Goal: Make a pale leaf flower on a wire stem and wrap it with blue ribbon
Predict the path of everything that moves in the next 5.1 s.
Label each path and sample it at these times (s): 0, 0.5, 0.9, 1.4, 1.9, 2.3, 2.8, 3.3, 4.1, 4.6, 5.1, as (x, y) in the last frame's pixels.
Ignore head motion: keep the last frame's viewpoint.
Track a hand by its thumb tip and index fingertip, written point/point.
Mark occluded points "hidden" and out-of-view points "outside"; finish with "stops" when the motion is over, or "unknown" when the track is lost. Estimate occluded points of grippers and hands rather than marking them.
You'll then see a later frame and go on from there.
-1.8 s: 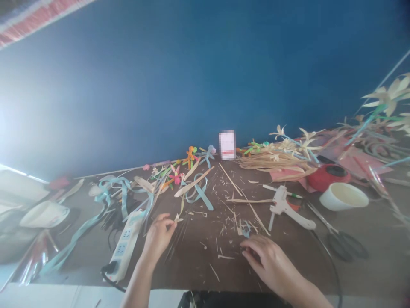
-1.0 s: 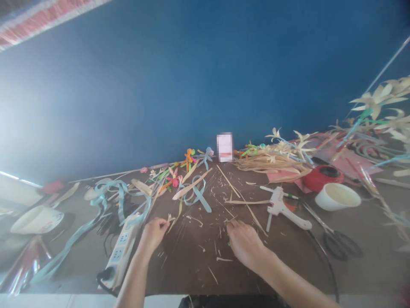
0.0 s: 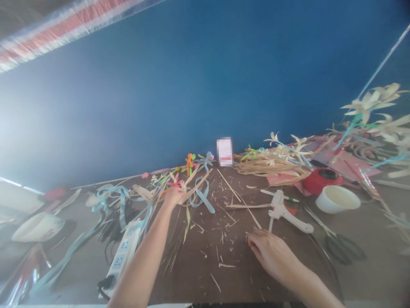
small pale leaf flower on wire stem: (182, 186) (162, 172) (171, 150) (113, 96) (214, 189) (218, 191) (223, 198) (229, 204) (231, 217) (230, 211) (233, 197)
pale flower stem with blue ribbon: (201, 194) (193, 192) (174, 166) (118, 94) (226, 201) (223, 212) (232, 222) (235, 225) (234, 232) (232, 229) (213, 199)
long pale dried leaf strip: (193, 189) (181, 189) (184, 252) stops
left hand: (186, 192)/(185, 195) (169, 181)/(171, 183) (174, 160)/(177, 162) (137, 116)/(135, 119) (220, 195)/(223, 201) (225, 199)/(228, 201) (228, 207)/(232, 208) (230, 212)/(235, 216) (233, 221)/(235, 220) (232, 218)/(233, 216) (220, 205)/(223, 199)
right hand: (259, 244)/(254, 251) (242, 228)/(239, 235) (206, 198)/(204, 173) (213, 163)/(212, 166) (258, 200)/(252, 195) (229, 212)/(228, 210) (230, 209)/(231, 212) (233, 214)/(234, 214) (233, 222)/(235, 222) (233, 219)/(234, 220) (237, 206)/(237, 208)

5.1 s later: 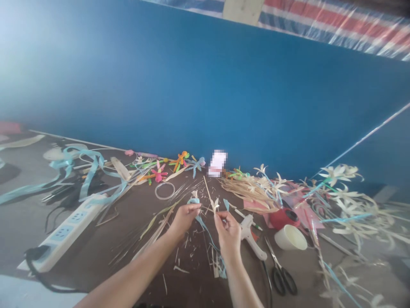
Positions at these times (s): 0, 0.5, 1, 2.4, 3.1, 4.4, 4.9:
small pale leaf flower on wire stem: (215, 206) (210, 207) (208, 210) (213, 218) (211, 215) (207, 212) (207, 216)
left hand: (200, 209)/(203, 205) (213, 214)/(214, 213) (212, 215)/(213, 219) (211, 222)/(216, 224) (212, 220)/(214, 222) (208, 218)/(208, 223) (209, 222)/(209, 227)
right hand: (217, 215)/(215, 217) (215, 217)/(212, 216) (216, 221)/(212, 221) (218, 221)/(216, 222) (218, 219)/(216, 220) (210, 222)/(208, 224) (210, 226)/(207, 227)

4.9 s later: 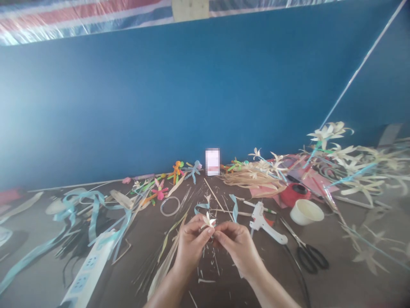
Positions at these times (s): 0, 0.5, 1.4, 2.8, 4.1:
small pale leaf flower on wire stem: (209, 222) (212, 223) (215, 227) (191, 211) (212, 219)
left hand: (213, 228)/(214, 234) (216, 231)/(216, 231) (218, 232)/(219, 235) (195, 217)/(195, 219) (216, 231)/(214, 229)
right hand: (214, 232)/(213, 234) (216, 232)/(216, 235) (217, 237)/(217, 239) (230, 227)/(222, 225) (217, 227)/(218, 231)

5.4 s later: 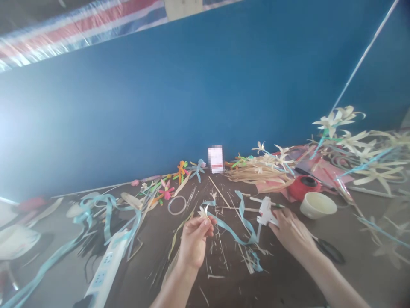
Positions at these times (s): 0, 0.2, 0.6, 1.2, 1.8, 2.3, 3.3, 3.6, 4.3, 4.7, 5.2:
white hot glue gun: (267, 214) (272, 207) (269, 224) (244, 235) (244, 236) (245, 235) (244, 238) stops
left hand: (209, 221)/(208, 222) (206, 220)/(205, 222) (211, 219)/(212, 223) (209, 222)/(211, 227) (208, 223)/(210, 228) (208, 223)/(210, 228) (209, 224)/(211, 230) (208, 225)/(210, 231) (208, 224)/(210, 231) (208, 224)/(209, 231) (209, 226)/(210, 234)
right hand: (273, 221)/(274, 215) (277, 217)/(276, 209) (275, 232)/(257, 225) (249, 241)/(235, 243) (249, 243)/(237, 246) (250, 242)/(238, 242) (251, 248)/(239, 242) (252, 250)/(242, 237) (252, 251)/(245, 233) (252, 252)/(244, 235) (253, 255)/(245, 236)

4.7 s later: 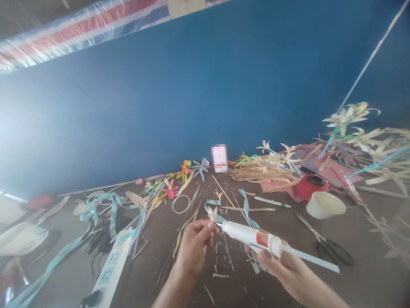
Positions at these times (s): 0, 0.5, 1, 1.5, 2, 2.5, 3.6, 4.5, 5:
small pale leaf flower on wire stem: (213, 215) (213, 216) (212, 214) (222, 219) (221, 230) (167, 222) (210, 200) (204, 206) (207, 207)
pale flower stem with blue ribbon: (214, 202) (214, 202) (214, 202) (214, 202) (214, 202) (214, 202) (217, 193) (218, 199) (220, 199)
white hot glue gun: (252, 239) (253, 239) (272, 208) (268, 216) stops
left hand: (214, 223)/(215, 230) (215, 224)/(217, 233) (213, 223)/(213, 226) (223, 227)/(223, 231) (222, 235)/(223, 238) (172, 228)/(171, 227) (213, 204)/(214, 204) (207, 211)/(209, 212) (209, 212)/(212, 214)
right hand: (260, 251)/(250, 234) (260, 254)/(251, 235) (282, 219)/(278, 208) (256, 225)/(252, 216) (230, 242)/(228, 241) (232, 212)/(230, 214) (224, 192)/(227, 195) (226, 202)/(225, 202) (231, 203)/(231, 201)

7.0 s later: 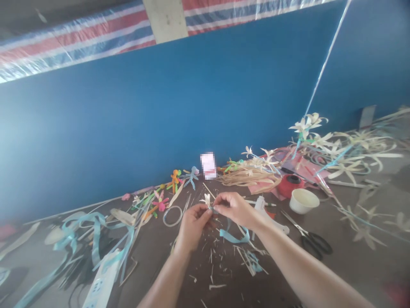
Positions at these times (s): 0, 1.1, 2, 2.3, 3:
left hand: (213, 209)/(212, 211) (208, 203)/(207, 201) (210, 211)/(210, 205) (211, 212)/(209, 210) (206, 207)/(205, 210)

